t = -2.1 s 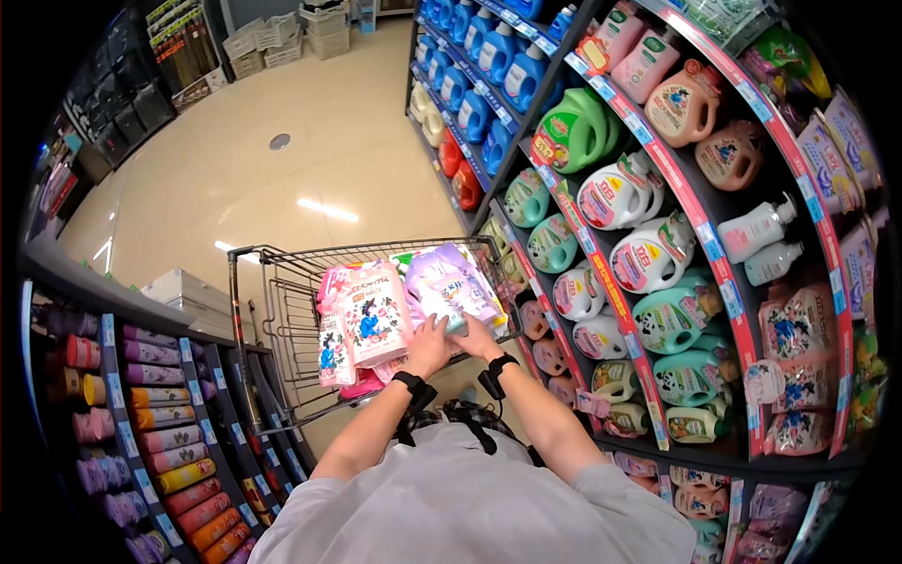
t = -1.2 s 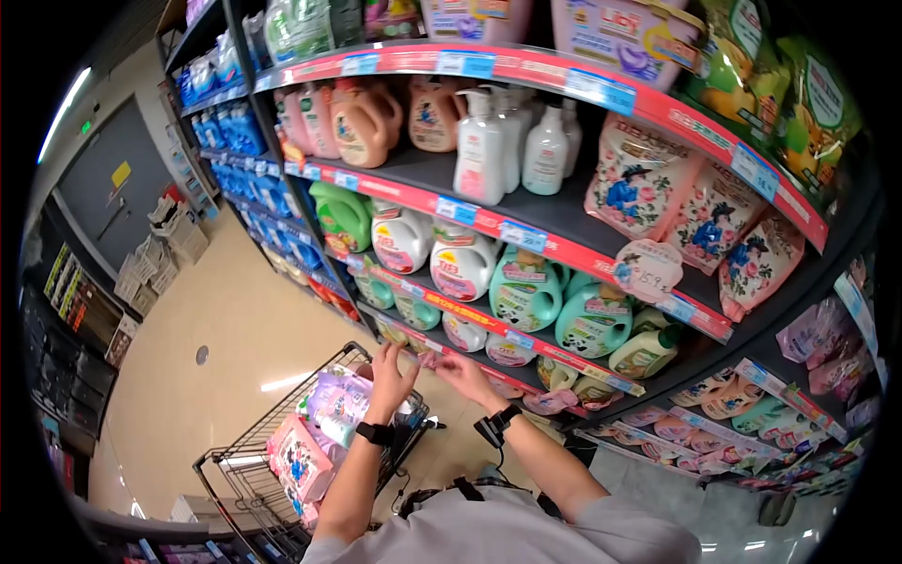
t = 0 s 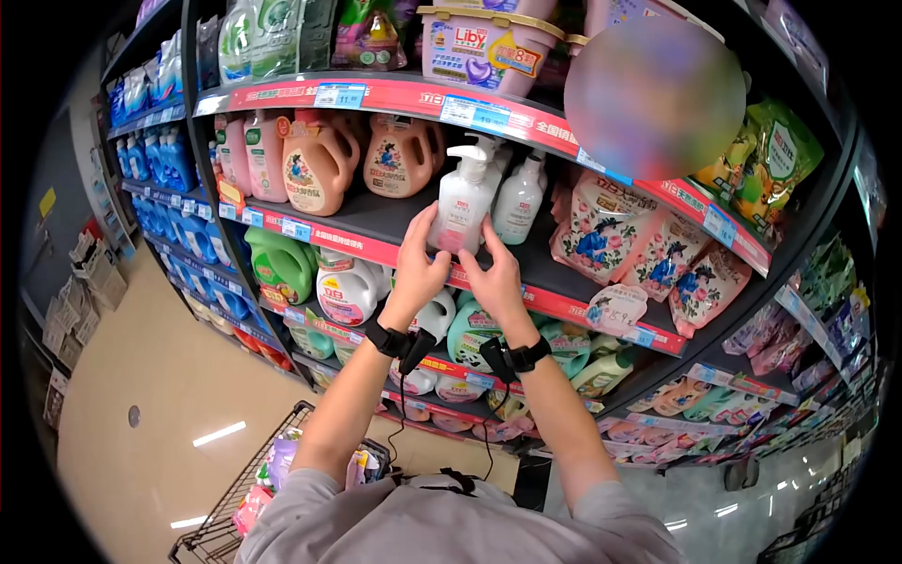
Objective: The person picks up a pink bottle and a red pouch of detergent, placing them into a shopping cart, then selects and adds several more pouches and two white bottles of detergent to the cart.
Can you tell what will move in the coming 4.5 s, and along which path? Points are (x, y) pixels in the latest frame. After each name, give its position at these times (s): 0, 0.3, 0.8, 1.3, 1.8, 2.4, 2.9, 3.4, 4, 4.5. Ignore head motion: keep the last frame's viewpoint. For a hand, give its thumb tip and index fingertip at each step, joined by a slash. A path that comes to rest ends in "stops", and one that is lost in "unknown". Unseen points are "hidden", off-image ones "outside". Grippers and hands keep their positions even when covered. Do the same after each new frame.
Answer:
wire shopping cart: (275, 489) (275, 489) (275, 489) (275, 489) (275, 489) (269, 500) (264, 498) (211, 495) (142, 483) (128, 427)
white pump bottle with pink label: (462, 206) (450, 221) (355, 389) (324, 454) (331, 460) (319, 472) stops
left hand: (442, 247)/(436, 200) (433, 281)/(432, 230) (352, 438)/(345, 412) (319, 484)/(312, 473) (333, 483)/(324, 476) outside outside outside/(298, 559) (272, 551)/(239, 537) (233, 520)/(208, 503)
right hand: (462, 249)/(484, 211) (459, 280)/(493, 223) (367, 440)/(373, 379) (325, 492)/(308, 451) (339, 473)/(321, 453) (409, 476)/(375, 465) (406, 475)/(370, 465) (377, 480)/(342, 465) (325, 477)/(297, 454) (278, 454)/(258, 423)

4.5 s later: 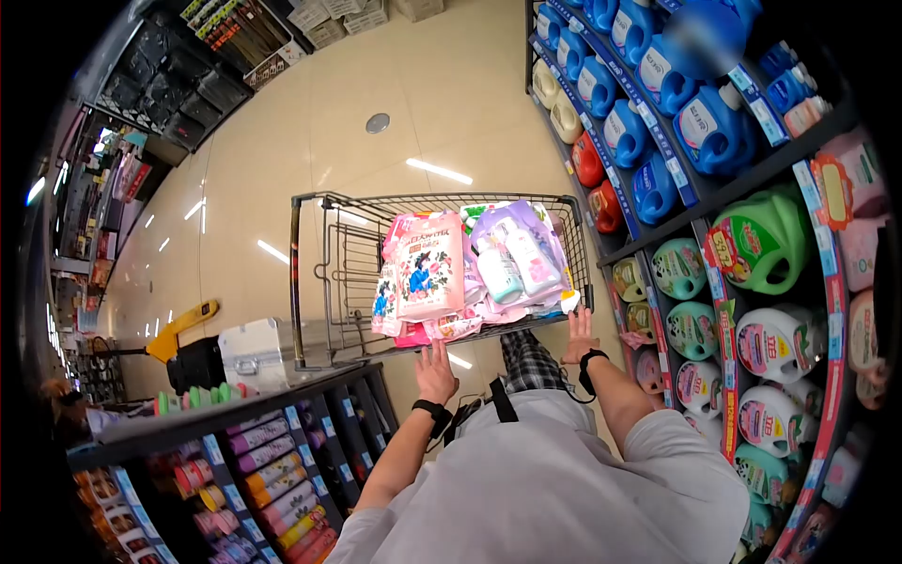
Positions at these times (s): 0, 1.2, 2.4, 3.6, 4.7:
wire shopping cart: (441, 275) (423, 191) stops
left hand: (452, 375)/(439, 338) (449, 241)/(443, 235) (677, 298)/(681, 281) unknown
right hand: (563, 357)/(572, 307) (581, 316)/(591, 319) (801, 367)/(805, 361) unknown

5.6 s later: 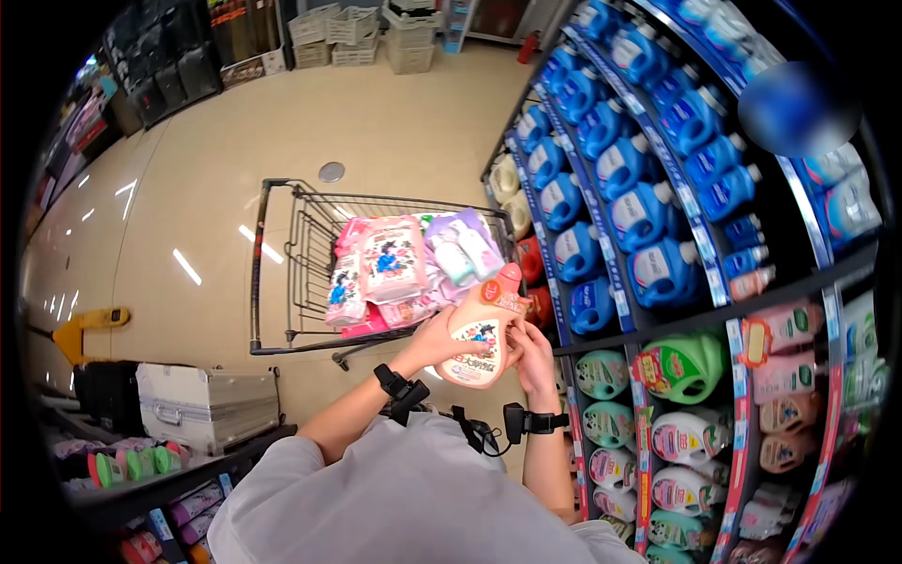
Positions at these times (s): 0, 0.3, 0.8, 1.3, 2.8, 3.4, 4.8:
peach detergent jug: (481, 333) (399, 302) (347, 285) (344, 287) stops
pink pump bottle with green label: (786, 376) (786, 376) (786, 376) (786, 376) (786, 376) (790, 374) (730, 382)
left hand: (481, 347)/(466, 316) (394, 291)/(374, 284) (344, 277)/(333, 279) (353, 303)/(332, 292) (708, 405)/(714, 392) (775, 389)/(784, 359) (715, 384)/(718, 365)
right hand: (516, 326)/(510, 316) (423, 292)/(419, 286) (355, 273)/(357, 275) (360, 293)/(358, 287) (718, 410)/(718, 402) (778, 389)/(786, 393) (722, 397)/(731, 382)

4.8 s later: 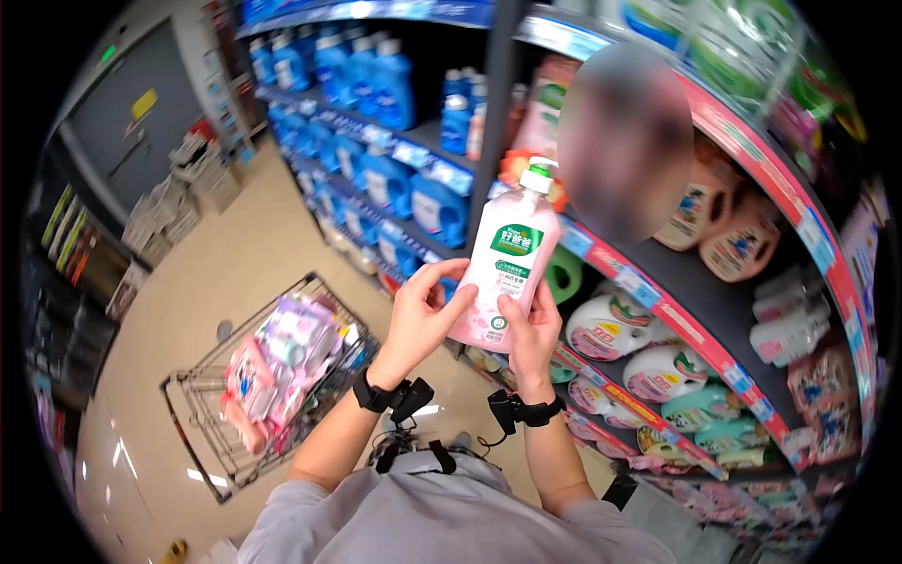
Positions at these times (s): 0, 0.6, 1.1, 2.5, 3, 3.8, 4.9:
pink pump bottle with green label: (507, 265) (223, 369) (205, 392) (216, 394) (212, 398) (209, 403) (236, 365)
left hand: (472, 290)/(464, 264) (245, 370)/(247, 363) (224, 395)/(229, 395) (247, 413)/(239, 402) (241, 413)/(234, 403) (253, 415)/(250, 405) (473, 244)/(475, 227)
right hand: (505, 292)/(525, 258) (247, 372)/(254, 347) (222, 395)/(226, 382) (248, 414)/(241, 381) (252, 413)/(243, 391) (294, 423)/(302, 413) (501, 241)/(504, 233)

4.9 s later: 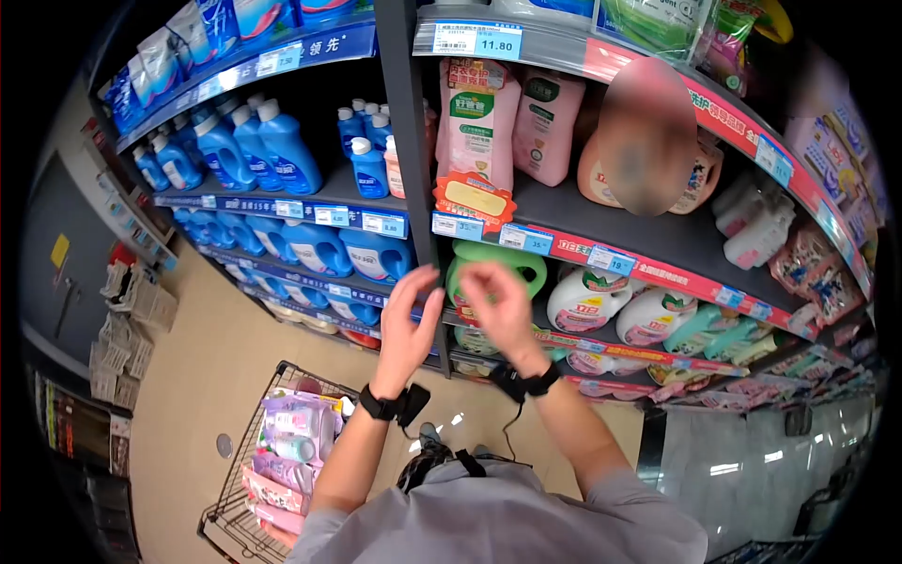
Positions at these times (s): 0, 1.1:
pink pump bottle with green label and promo tag: (476, 134) (548, 150)
left hand: (438, 292)/(433, 273) (526, 182)/(506, 135)
right hand: (466, 278)/(466, 268) (555, 162)/(574, 119)

